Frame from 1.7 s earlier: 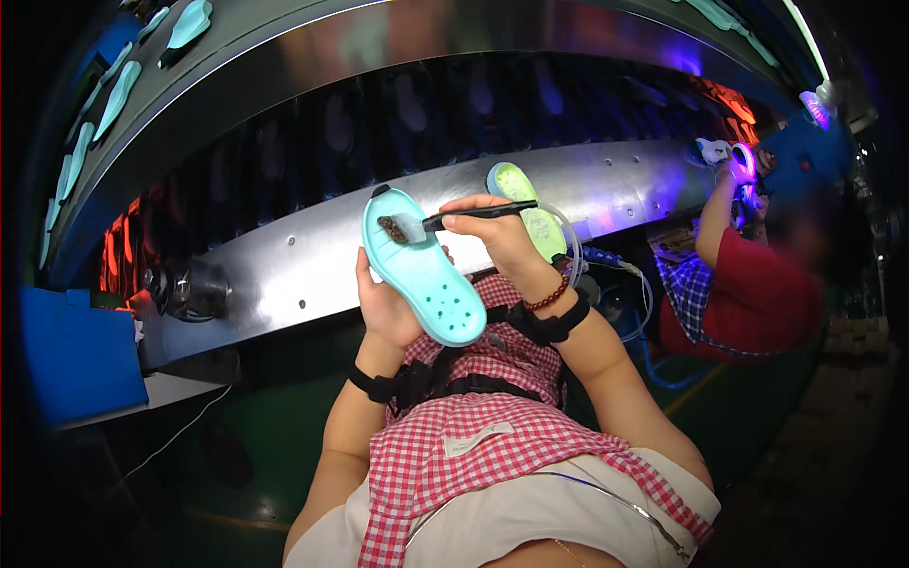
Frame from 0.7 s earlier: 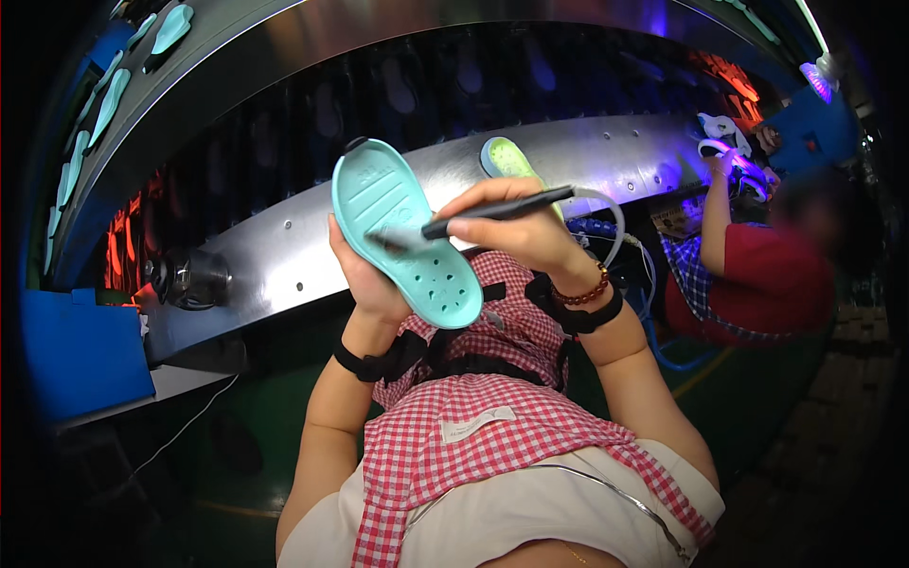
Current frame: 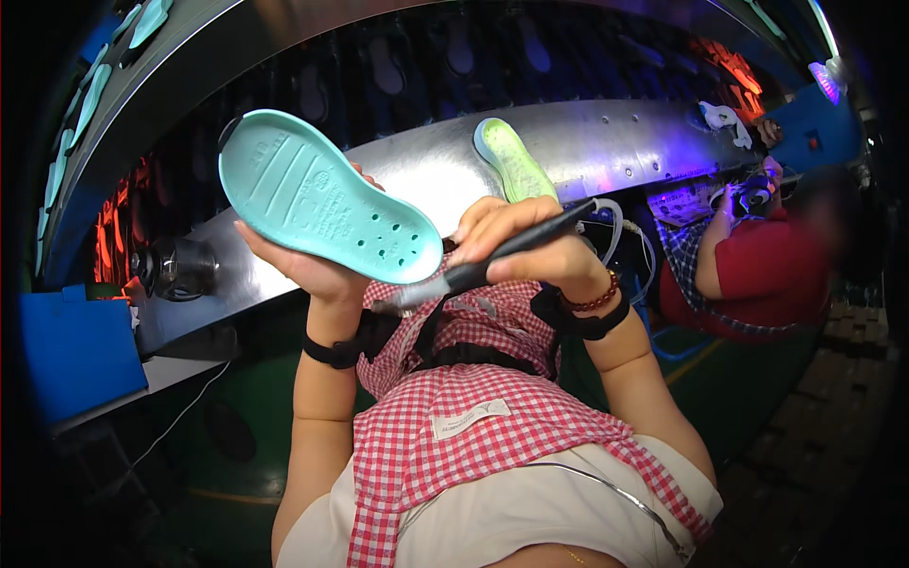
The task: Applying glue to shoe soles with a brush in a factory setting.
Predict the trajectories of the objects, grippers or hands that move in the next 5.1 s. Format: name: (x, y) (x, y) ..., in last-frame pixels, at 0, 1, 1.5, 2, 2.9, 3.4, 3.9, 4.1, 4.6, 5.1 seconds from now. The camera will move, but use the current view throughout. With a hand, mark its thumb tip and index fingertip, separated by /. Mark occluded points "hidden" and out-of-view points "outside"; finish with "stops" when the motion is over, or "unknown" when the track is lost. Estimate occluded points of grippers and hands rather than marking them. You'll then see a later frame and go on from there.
black-handled glue brush: (476, 273) (511, 284) (510, 265) (459, 204) (477, 288) (446, 261) (451, 236) (456, 296) (506, 286) (510, 250)
turquoise shoe sole: (327, 202) (457, 231) (406, 225) (378, 235) (325, 212) (335, 160) (339, 142) (355, 149) (418, 241) (415, 232)
left hand: (239, 225)/(307, 144) (404, 215)/(440, 226) (320, 221)/(376, 220) (290, 208)/(380, 169) (219, 229)/(299, 151) (284, 208)/(331, 150) (274, 190)/(337, 139) (282, 179)/(350, 142) (379, 212)/(412, 207) (377, 213)/(406, 204)
right hand: (479, 269)/(464, 249) (513, 303)/(491, 289) (517, 286)/(502, 271) (448, 218)/(439, 200) (475, 298)/(454, 281) (443, 264)/(426, 245) (448, 265)/(433, 244) (459, 312)/(437, 293) (500, 301)/(470, 296) (517, 265)/(489, 254)

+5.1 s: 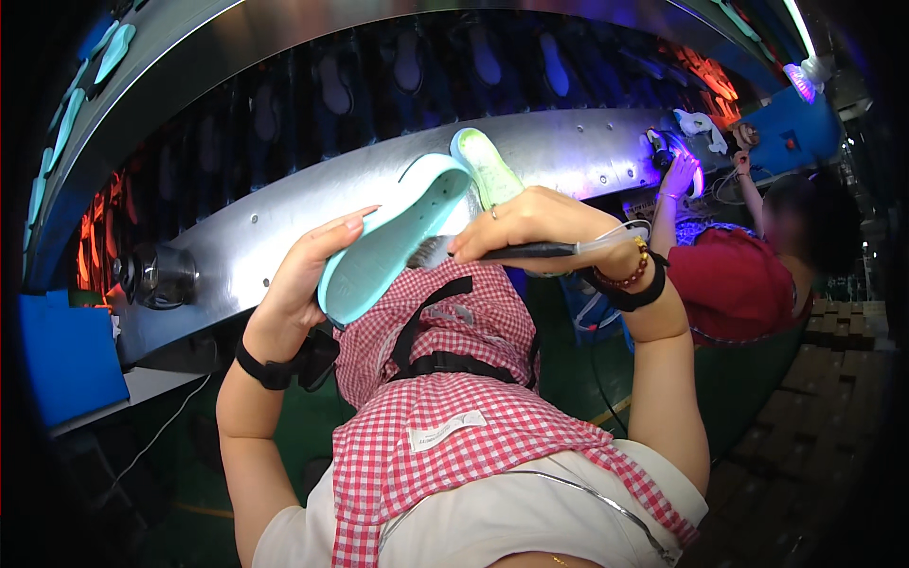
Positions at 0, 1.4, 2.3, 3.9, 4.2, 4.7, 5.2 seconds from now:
black-handled glue brush: (487, 253) (517, 205) (502, 209) (509, 202) (512, 199) (518, 195) (484, 182)
turquoise shoe sole: (395, 237) (141, 22) stops
turquoise shoe sole: hidden hidden hidden hidden outside outside (247, 187)
right hand: (494, 268)/(467, 257) (534, 207)/(519, 192) (519, 209)/(503, 197) (523, 202)/(509, 190) unknown

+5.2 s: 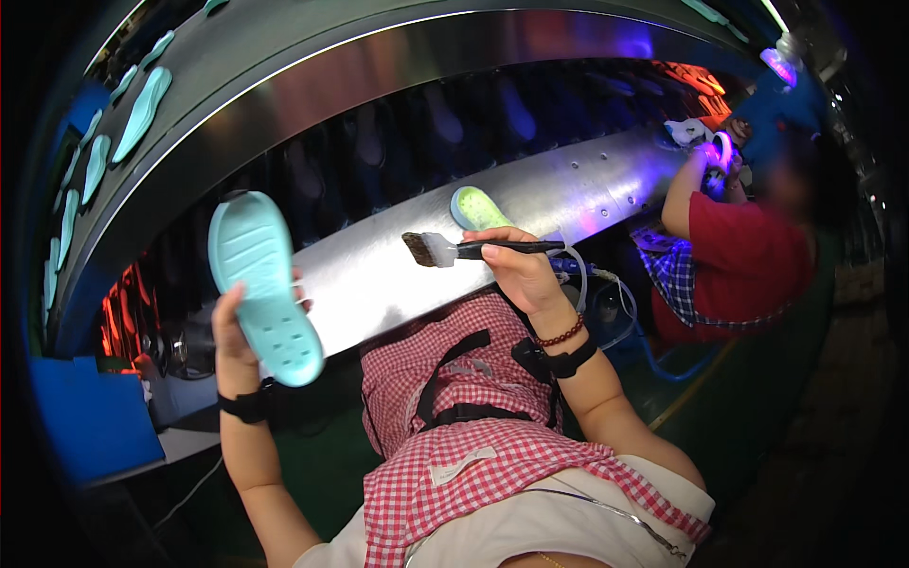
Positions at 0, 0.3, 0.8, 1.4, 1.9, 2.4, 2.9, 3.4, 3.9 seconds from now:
black-handled glue brush: (479, 250) (423, 267) (396, 295) (424, 315) (434, 334) (434, 306) (442, 337) (463, 319) (486, 338)
turquoise shoe sole: (264, 288) (370, 295) (378, 297) (370, 307) (314, 299) (309, 285) (376, 269) (404, 317) (359, 319)
left hand: (222, 281)/(281, 253) (308, 288)/(370, 257) (330, 293)/(363, 262) (311, 293)/(361, 257) (252, 318)/(298, 249) (240, 313)/(282, 238) (331, 282)/(375, 257) (367, 298)/(395, 301) (269, 288)/(347, 299)
right hand: (489, 254)/(477, 235) (422, 269)/(413, 256) (393, 305)/(384, 290) (414, 330)/(398, 319) (435, 354)/(419, 338) (439, 309)/(425, 293) (445, 356)/(424, 342) (474, 338)/(452, 326) (494, 360)/(478, 347)

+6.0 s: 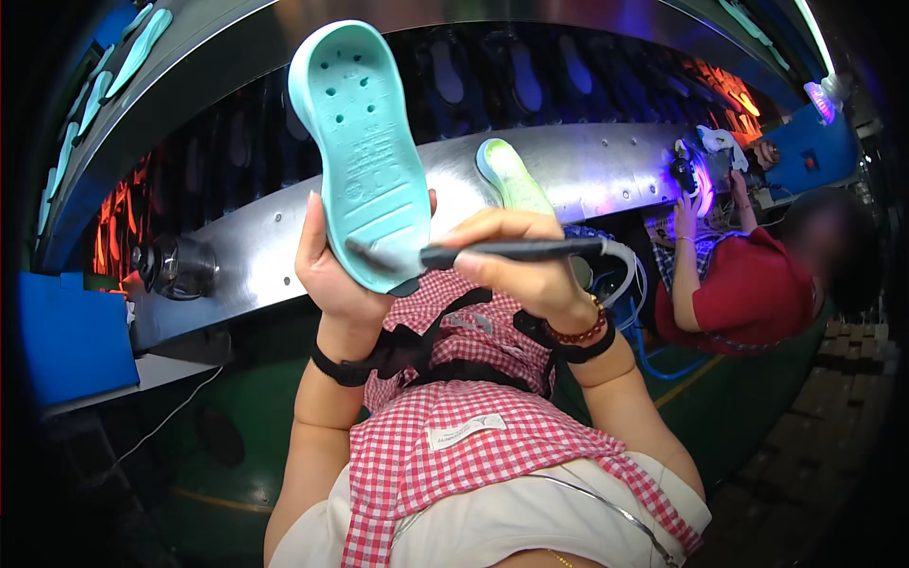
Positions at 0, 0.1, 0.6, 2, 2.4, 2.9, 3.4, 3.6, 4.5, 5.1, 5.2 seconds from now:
black-handled glue brush: (469, 256) (467, 269) (478, 300) (459, 247) (456, 238) (471, 181) (426, 256) (449, 271) (521, 213) (554, 230) (560, 218)
turquoise shoe sole: (364, 159) (357, 156) (360, 152) (422, 208) (407, 194) (409, 209) (390, 199) (381, 206) (182, 7) stops
left hand: (304, 199)/(366, 149) (300, 196)/(358, 144) (305, 177)/(368, 146) (363, 208)/(406, 202) (357, 201)/(402, 194) (379, 215)/(411, 204) (356, 206)/(387, 200) (333, 210)/(371, 201) outside outside outside
right hand: (468, 265)/(452, 244) (468, 273)/(449, 251) (473, 307)/(456, 289) (456, 263)/(438, 249) (447, 239)/(439, 228) (459, 184)/(458, 164) (424, 272)/(414, 237) (481, 265)/(442, 250) (522, 221)/(516, 200) (549, 239)/(550, 222) (554, 228)/(555, 211)

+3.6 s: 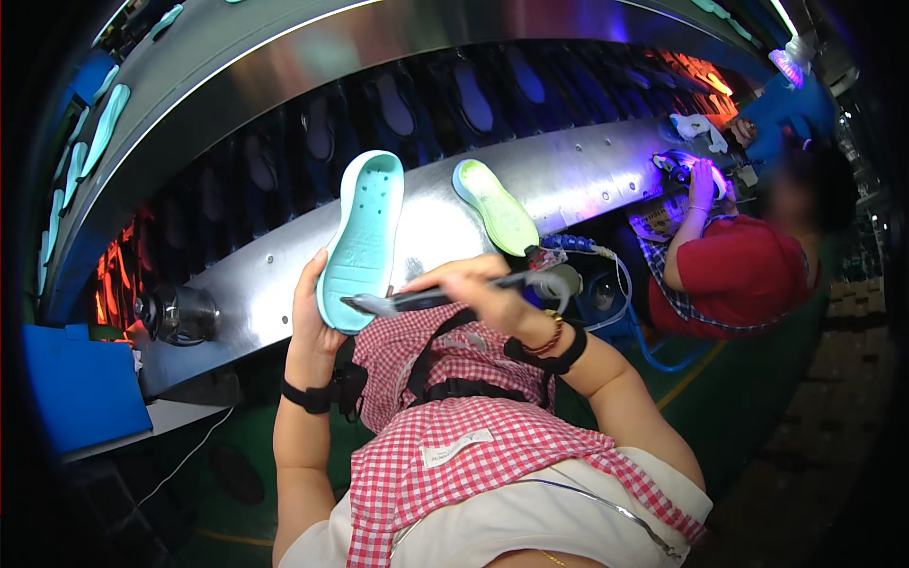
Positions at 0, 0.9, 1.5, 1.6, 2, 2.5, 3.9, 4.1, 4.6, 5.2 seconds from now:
black-handled glue brush: (428, 297) (495, 231) (530, 243) (535, 231) (523, 215) (430, 228) (431, 256) (446, 289) (425, 256) (455, 289)
turquoise shoe sole: (362, 241) (151, 73) stops
turquoise shoe sole: hidden outside outside outside (217, 85) (377, 260) (334, 254) (303, 253) (323, 197) (418, 250)
left hand: (317, 250)/(352, 237) outside outside (230, 9)/(218, 20) (192, 162)/(207, 144) (310, 253)/(380, 223) (264, 263)/(331, 211) (234, 271)/(296, 202) (269, 251)/(332, 197) (355, 256)/(395, 249)
right hand: (456, 288)/(419, 278) (497, 239)/(489, 220) (526, 253)/(525, 236) (530, 241)/(530, 225) (527, 219)/(521, 203) (432, 231)/(423, 215) (429, 290)/(411, 273) (438, 296)/(419, 276) (429, 267)/(412, 252) (465, 324)/(439, 314)

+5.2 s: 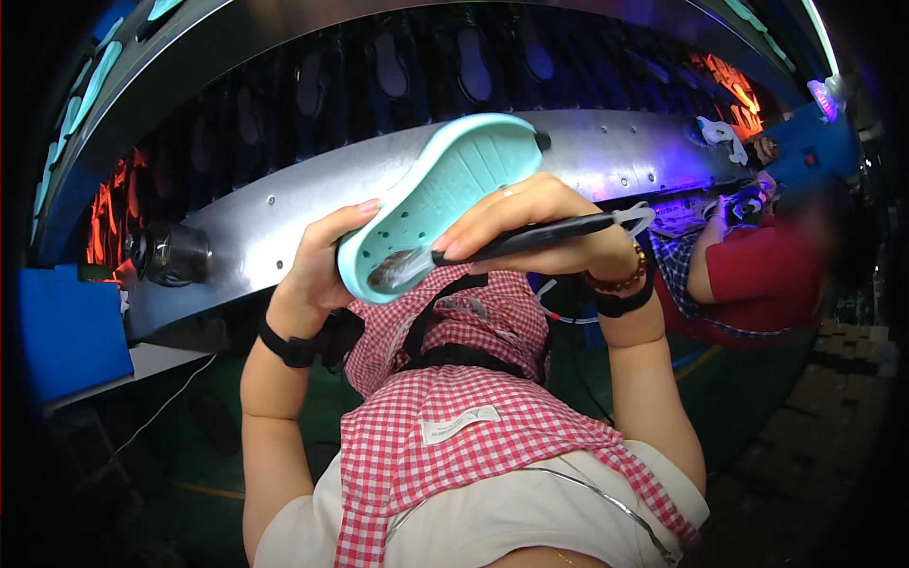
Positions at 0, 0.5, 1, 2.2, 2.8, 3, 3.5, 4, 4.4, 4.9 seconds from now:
black-handled glue brush: (480, 250) (514, 267) (472, 227) (467, 244) (447, 268) (442, 260) (465, 295) (489, 274) (525, 256) (459, 225)
turquoise shoe sole: (439, 203) (410, 225) (387, 218) (324, 189) (343, 147) (343, 138) (336, 130) (435, 225) (421, 235) (417, 194)
left hand: (370, 200)/(414, 198) (320, 217)/(374, 221) (307, 185)/(391, 164) (231, 200)/(312, 133) (275, 197)/(357, 141) (274, 189)/(355, 139) (265, 168)/(344, 125) (388, 194)/(421, 202) (381, 209)/(410, 216) (358, 193)/(400, 192)
right hand: (485, 289)/(460, 275) (514, 279)/(493, 263) (474, 249)/(465, 223) (465, 266)/(451, 240) (441, 276)/(424, 255) (440, 265)/(419, 245) (464, 306)/(440, 284) (494, 292)/(466, 284) (518, 269)/(492, 259) (452, 238)/(436, 225)

